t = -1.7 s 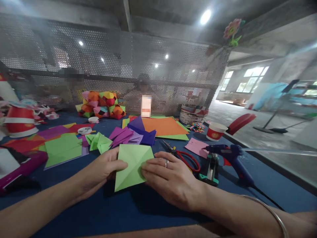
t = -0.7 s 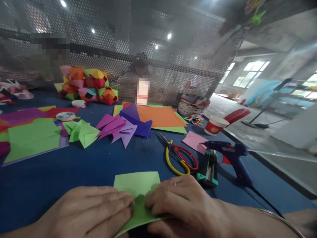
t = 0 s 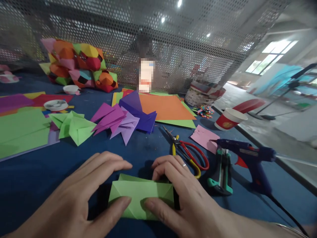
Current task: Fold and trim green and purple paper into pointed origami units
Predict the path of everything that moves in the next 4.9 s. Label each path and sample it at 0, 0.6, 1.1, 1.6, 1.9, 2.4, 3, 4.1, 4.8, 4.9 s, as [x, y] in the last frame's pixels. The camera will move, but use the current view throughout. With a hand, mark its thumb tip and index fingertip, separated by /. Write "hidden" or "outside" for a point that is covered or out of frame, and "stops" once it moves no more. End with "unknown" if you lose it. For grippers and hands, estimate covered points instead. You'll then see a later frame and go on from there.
light green origami paper: [140, 198] [140, 185] [140, 185] [140, 191] [140, 193] [139, 195] [139, 203] [146, 197] stops
left hand: [123, 192]/[126, 171] [129, 176]/[116, 188] [128, 180]/[118, 189] [127, 184]/[120, 196] [127, 187]/[121, 197] [125, 185]/[119, 201] [128, 191]/[103, 209] [109, 201]/[147, 212] [100, 214]/[147, 217] [100, 212]/[145, 215]
right hand: [144, 198]/[151, 186] [145, 184]/[151, 178] [145, 184]/[147, 183] [145, 193]/[149, 188] [146, 196]/[149, 190] [149, 195]/[150, 193] [147, 179]/[149, 190] [150, 175]/[153, 183] [149, 172]/[153, 180] [149, 172]/[153, 180]

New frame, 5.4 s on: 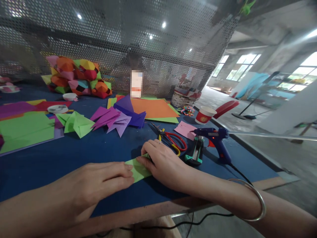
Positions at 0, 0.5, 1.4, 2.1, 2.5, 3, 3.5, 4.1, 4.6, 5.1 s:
light green origami paper: [136, 171] [135, 167] [130, 172] [133, 174] [131, 172] [117, 177] [130, 174] [131, 172] [125, 175] [128, 174]
red and yellow handled scissors: [169, 139] [169, 139] [169, 139] [169, 139] [164, 138] [124, 183] [160, 161] [166, 156] [138, 170] [154, 162]
left hand: [102, 186]/[140, 186] [102, 186]/[134, 190] [72, 204]/[117, 193] [116, 172]/[118, 187] [119, 171]/[142, 160] [122, 171]/[140, 160] [122, 173]/[140, 149] [122, 172]/[141, 148] [121, 171]/[140, 156] [108, 168]/[134, 166]
right hand: [141, 157]/[142, 161] [130, 170]/[132, 157] [149, 167]/[137, 152] [155, 153]/[146, 146] [166, 140]/[160, 130] [113, 179]/[118, 165] [146, 161]/[148, 151] [147, 155]/[153, 145] [122, 167]/[131, 158] unknown

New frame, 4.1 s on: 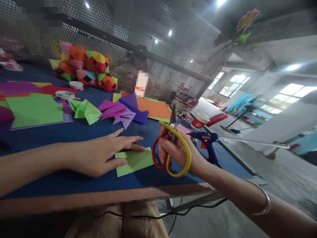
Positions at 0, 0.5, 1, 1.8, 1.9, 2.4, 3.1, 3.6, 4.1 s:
light green origami paper: [134, 161] [128, 163] [131, 163] [135, 162] [136, 162] [136, 160] [128, 151] [124, 146] [133, 141]
red and yellow handled scissors: [172, 145] [151, 153] [162, 150] [173, 147] [171, 144] [160, 137] [167, 137] stops
left hand: [126, 160]/[144, 141] [125, 159]/[143, 148] [112, 155]/[136, 157] [127, 156]/[144, 144] [127, 156]/[144, 140] [124, 156]/[144, 134] [134, 148]/[129, 146] [132, 132]/[129, 139] [123, 128]/[122, 139]
right hand: [153, 145]/[159, 138] [132, 152]/[139, 146] unknown

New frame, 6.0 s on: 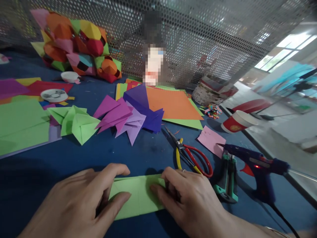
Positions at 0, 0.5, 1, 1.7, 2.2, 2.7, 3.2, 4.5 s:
light green origami paper: [139, 195] [138, 194] [139, 193] [139, 189] [140, 185] [141, 187] [136, 188] [137, 185]
left hand: [118, 182]/[123, 173] [119, 181]/[125, 175] [109, 191]/[120, 199] [114, 229]/[142, 210] [107, 214]/[138, 212] [100, 208]/[138, 209] [59, 225]/[113, 226] [125, 197]/[136, 204]
right hand: [159, 180]/[166, 196] [159, 177]/[163, 190] [157, 179]/[163, 187] [153, 177]/[162, 184] [145, 191]/[152, 167] [164, 191]/[157, 165] [162, 190]/[156, 166] [145, 157]/[143, 156]

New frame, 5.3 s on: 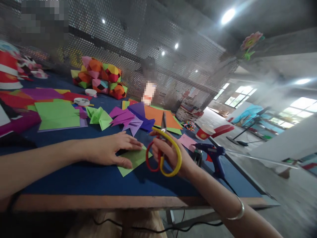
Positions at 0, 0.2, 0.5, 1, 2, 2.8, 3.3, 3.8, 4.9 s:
light green origami paper: [133, 159] [126, 164] [128, 163] [132, 161] [127, 163] [130, 161] [124, 165] [123, 167] hidden
red and yellow handled scissors: [163, 149] [147, 154] [148, 149] [162, 143] [149, 150] [163, 144] [147, 154] [142, 154] [147, 154]
left hand: [131, 166]/[144, 154] [127, 168]/[137, 166] [126, 174]/[138, 160] [127, 172]/[144, 149] [129, 175]/[140, 161] [130, 157]/[143, 151] [130, 156]/[136, 160] [126, 151]/[133, 159] unknown
right hand: [149, 140]/[150, 137] [128, 149]/[136, 145] [132, 150]/[136, 143] [149, 143]/[152, 137] [131, 145]/[140, 142] [146, 146]/[154, 141] [124, 158]/[137, 148] [123, 158]/[131, 149] [130, 159]/[137, 149]

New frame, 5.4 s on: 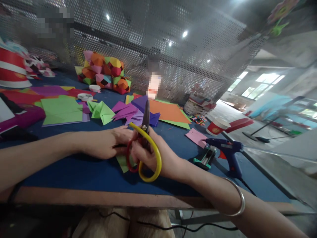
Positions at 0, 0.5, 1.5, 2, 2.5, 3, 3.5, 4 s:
red and yellow handled scissors: [145, 148] [170, 133] [173, 136] stops
right hand: [129, 148]/[135, 140] [161, 133]/[163, 131] [134, 161]/[130, 144] [144, 150]/[139, 154] unknown

